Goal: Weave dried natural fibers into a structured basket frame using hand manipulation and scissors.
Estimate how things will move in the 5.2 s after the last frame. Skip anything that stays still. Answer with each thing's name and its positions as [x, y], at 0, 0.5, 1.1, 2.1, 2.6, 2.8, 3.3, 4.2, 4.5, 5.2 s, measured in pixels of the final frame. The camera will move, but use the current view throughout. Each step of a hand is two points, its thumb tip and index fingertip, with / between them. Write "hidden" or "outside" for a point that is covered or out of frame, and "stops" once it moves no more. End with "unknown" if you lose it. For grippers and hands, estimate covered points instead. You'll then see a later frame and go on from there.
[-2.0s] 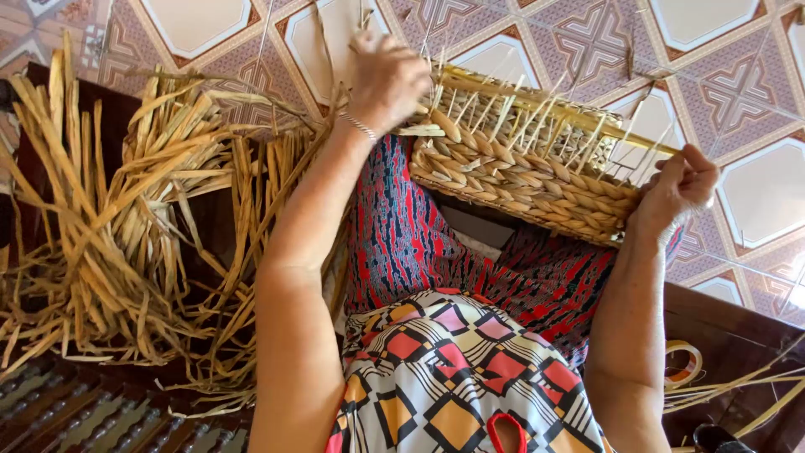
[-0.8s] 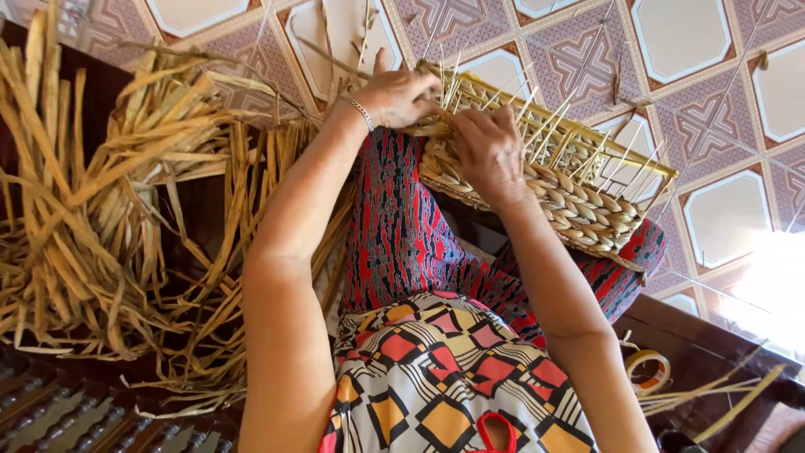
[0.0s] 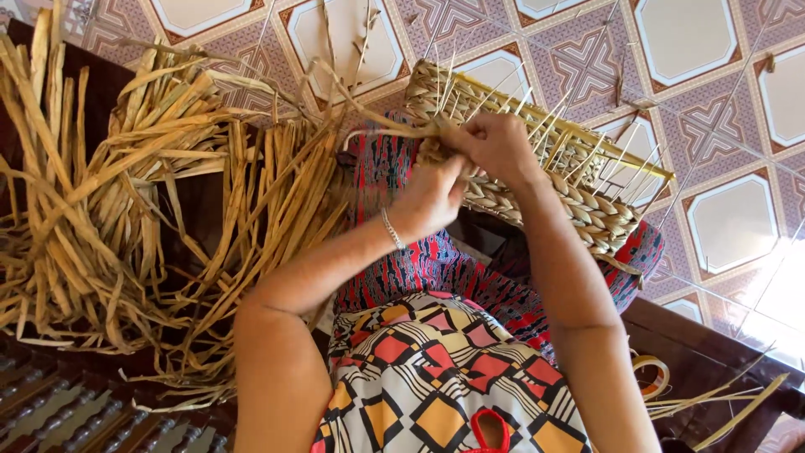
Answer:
partly woven basket with yellow frame: [528, 161] [528, 163] [532, 158] [521, 158] [513, 160] [512, 161] [501, 158] [516, 161] [518, 157] [525, 173]
long dried fiber strand: [371, 116] [552, 264] [517, 256] [491, 233] [496, 242] [496, 243] [494, 240] [498, 255] stops
dried fiber strand: [390, 132] [406, 109] [470, 59] [431, 64] [427, 86] [426, 103] [419, 117] [463, 155] [467, 157] [528, 97]
left hand: [466, 182]/[469, 178] [448, 139]/[437, 122] [437, 97]/[433, 102] [442, 94]/[448, 113] [453, 108]/[449, 108] [450, 109]/[451, 114] [451, 99]/[446, 100] [438, 107]/[433, 104] [329, 130]/[308, 126] [495, 71]/[507, 52]
right hand: [458, 122]/[463, 144] [470, 135]/[488, 150] [459, 140]/[476, 160] [466, 98]/[454, 98] [456, 108]/[458, 105] [458, 111]/[446, 102] [456, 113]/[456, 106] [495, 162]/[502, 173] [502, 156]/[506, 169] [517, 103]/[514, 85]

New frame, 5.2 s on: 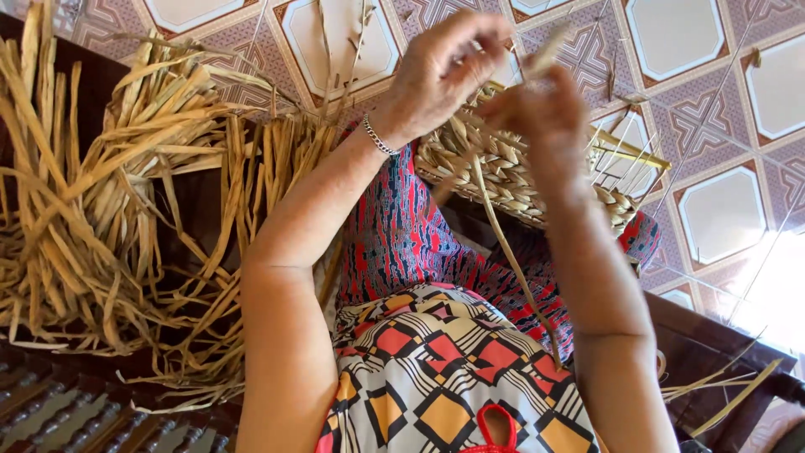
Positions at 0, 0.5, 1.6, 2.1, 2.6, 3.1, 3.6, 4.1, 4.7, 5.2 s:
partly woven basket with yellow frame: [528, 159] [534, 154] [540, 150] [544, 148] [545, 150] [544, 149] [540, 151] stops
long dried fiber strand: [506, 249] [532, 251] [638, 89] [610, 73] [645, 99] [536, 185] [520, 202] [599, 180] [528, 224] [534, 241]
dried fiber strand: [535, 69] [545, 144] [520, 141] [497, 118] [506, 145] [595, 128] [561, 180] [512, 142] [600, 140] [626, 178]
left hand: [497, 54]/[508, 34] [446, 124]/[456, 117] [463, 106]/[474, 102] [468, 98]/[488, 92] [493, 135]/[477, 118] [480, 115]/[483, 103] [474, 87]/[487, 60] [475, 104]/[476, 120] [504, 128]/[506, 106] [490, 111]/[491, 95]
right hand: [519, 86]/[516, 68] [571, 93]/[580, 83] [540, 117]/[545, 101] [488, 111]/[514, 66] [516, 89]/[517, 82] [504, 109]/[509, 100] [501, 133]/[509, 143] [511, 146]/[516, 140] [535, 122]/[534, 127] [500, 127]/[524, 139]

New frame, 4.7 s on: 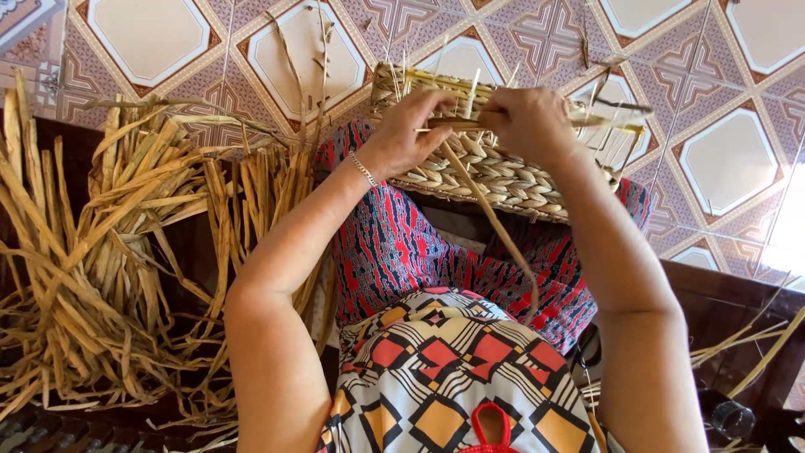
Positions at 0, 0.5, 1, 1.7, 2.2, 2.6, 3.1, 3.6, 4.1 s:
long dried fiber strand: [493, 220] [506, 235] [529, 222] [563, 148] [522, 186] [485, 172] [535, 195] [570, 176] [573, 186]
dried fiber strand: [553, 122] [586, 154] [607, 123] [614, 120] [612, 119] [599, 134] [538, 156] [486, 143] [519, 165]
left hand: [454, 130]/[452, 109] [443, 115]/[439, 101] [452, 107]/[449, 114] [445, 128]/[455, 121] [462, 128]/[471, 112] [451, 122]/[447, 117] [445, 111]/[446, 124] [456, 141]/[475, 132] [482, 134]/[472, 126]
right hand: [487, 117]/[488, 122] [453, 130]/[480, 136] [463, 165]/[482, 160] [464, 96]/[473, 103] [495, 125]/[501, 127] [472, 141]/[503, 152] [587, 183]/[614, 148] [494, 143]/[502, 142] [500, 128]/[506, 140]

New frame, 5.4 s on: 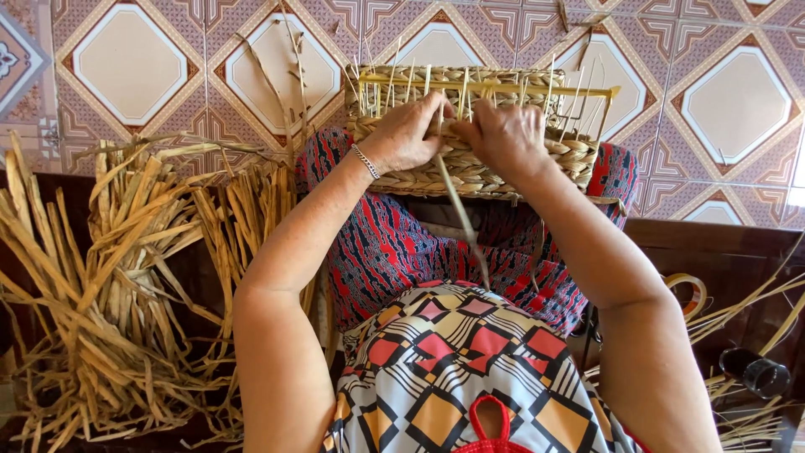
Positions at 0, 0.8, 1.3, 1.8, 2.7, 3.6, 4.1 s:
partly woven basket with yellow frame: [475, 132] [477, 132] [475, 130] [477, 131] [473, 129] [478, 131] [443, 124]
long dried fiber strand: [463, 216] [538, 126] [487, 144] [549, 189] [536, 163] [533, 203] [495, 157]
dried fiber strand: [538, 226] [562, 243] [487, 205] [474, 148] [474, 146] [587, 134] [587, 160]
left hand: [449, 148]/[446, 117] [450, 112]/[455, 55] [450, 118]/[434, 122] [449, 117]/[431, 125] [460, 102]/[456, 100] [460, 127]/[458, 125] [470, 94]/[470, 61]
right hand: [450, 128]/[483, 129] [516, 97]/[523, 111] [460, 186]/[460, 180] [497, 137]/[502, 134] [491, 130]/[509, 130] [478, 120]/[503, 117] [482, 128]/[497, 133]

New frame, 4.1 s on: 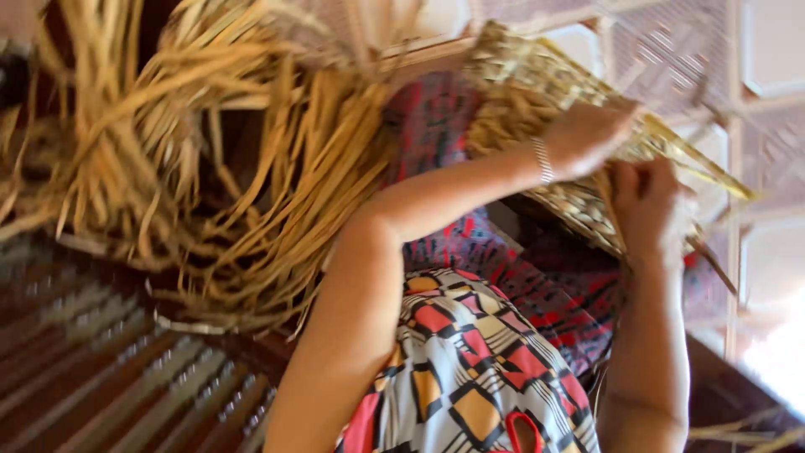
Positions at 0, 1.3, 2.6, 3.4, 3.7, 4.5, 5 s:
partly woven basket with yellow frame: [585, 145] [608, 153] stops
black-handled scissors: hidden hidden [633, 349] [650, 279] [647, 253] [647, 252] [706, 338]
long dried fiber strand: [610, 201] [600, 249] stops
dried fiber strand: [704, 252] [686, 216] stops
thick dried fiber strip: hidden [461, 180] [595, 244] [593, 236] [585, 242] [577, 255] [574, 211]
left hand: [622, 130]/[646, 99] [527, 154]/[535, 146] [627, 142]/[629, 130] [633, 184]/[632, 186] [625, 181]/[625, 189] [622, 207]/[610, 212] [633, 93]/[610, 87]
right hand: [624, 169]/[634, 181] [544, 166]/[541, 152] [600, 375]/[620, 375] [571, 302]/[661, 282] [565, 286]/[651, 247] [575, 268]/[636, 245] [660, 328]/[695, 334]

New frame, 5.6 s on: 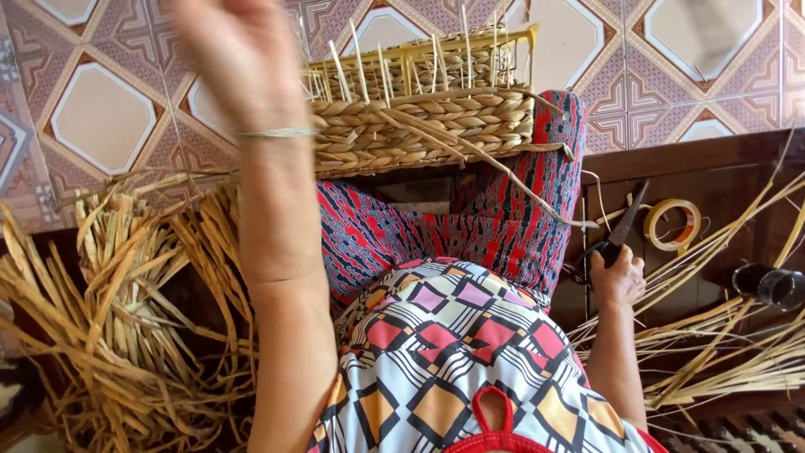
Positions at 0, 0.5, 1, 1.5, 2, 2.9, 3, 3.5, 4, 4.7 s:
partly woven basket with yellow frame: [409, 106] [429, 108] [437, 113] [437, 115] [435, 112] [429, 116] stops
long dried fiber strand: [503, 170] [495, 164] [488, 158] [450, 163] [442, 146] [411, 17] [404, 23] [379, 42] [440, 86] [539, 116]
dried fiber strand: [428, 138] [434, 143] [440, 147] [455, 176] [424, 150] [411, 46] [418, 53] [403, 74] [405, 79] [449, 136]
thick dried fiber strip: [480, 147] [522, 112] [564, 131] [518, 124] [500, 119] [523, 133] stops
left hand: outside [416, 130]/[425, 132] [406, 105]/[402, 90] [401, 132]/[394, 139] [406, 89]/[403, 64] [406, 95]/[393, 88] [407, 92]/[399, 90] [412, 113]/[413, 127] [399, 76]/[396, 72] [431, 104]/[420, 114]
right hand: [597, 254]/[628, 246] [474, 143]/[461, 114] [461, 95]/[466, 93] [420, 113]/[434, 115] [424, 151]/[445, 132] [446, 68]/[446, 60] [438, 73]/[438, 72] [424, 95]/[416, 99] [432, 85]/[433, 87] [442, 99]/[450, 95]

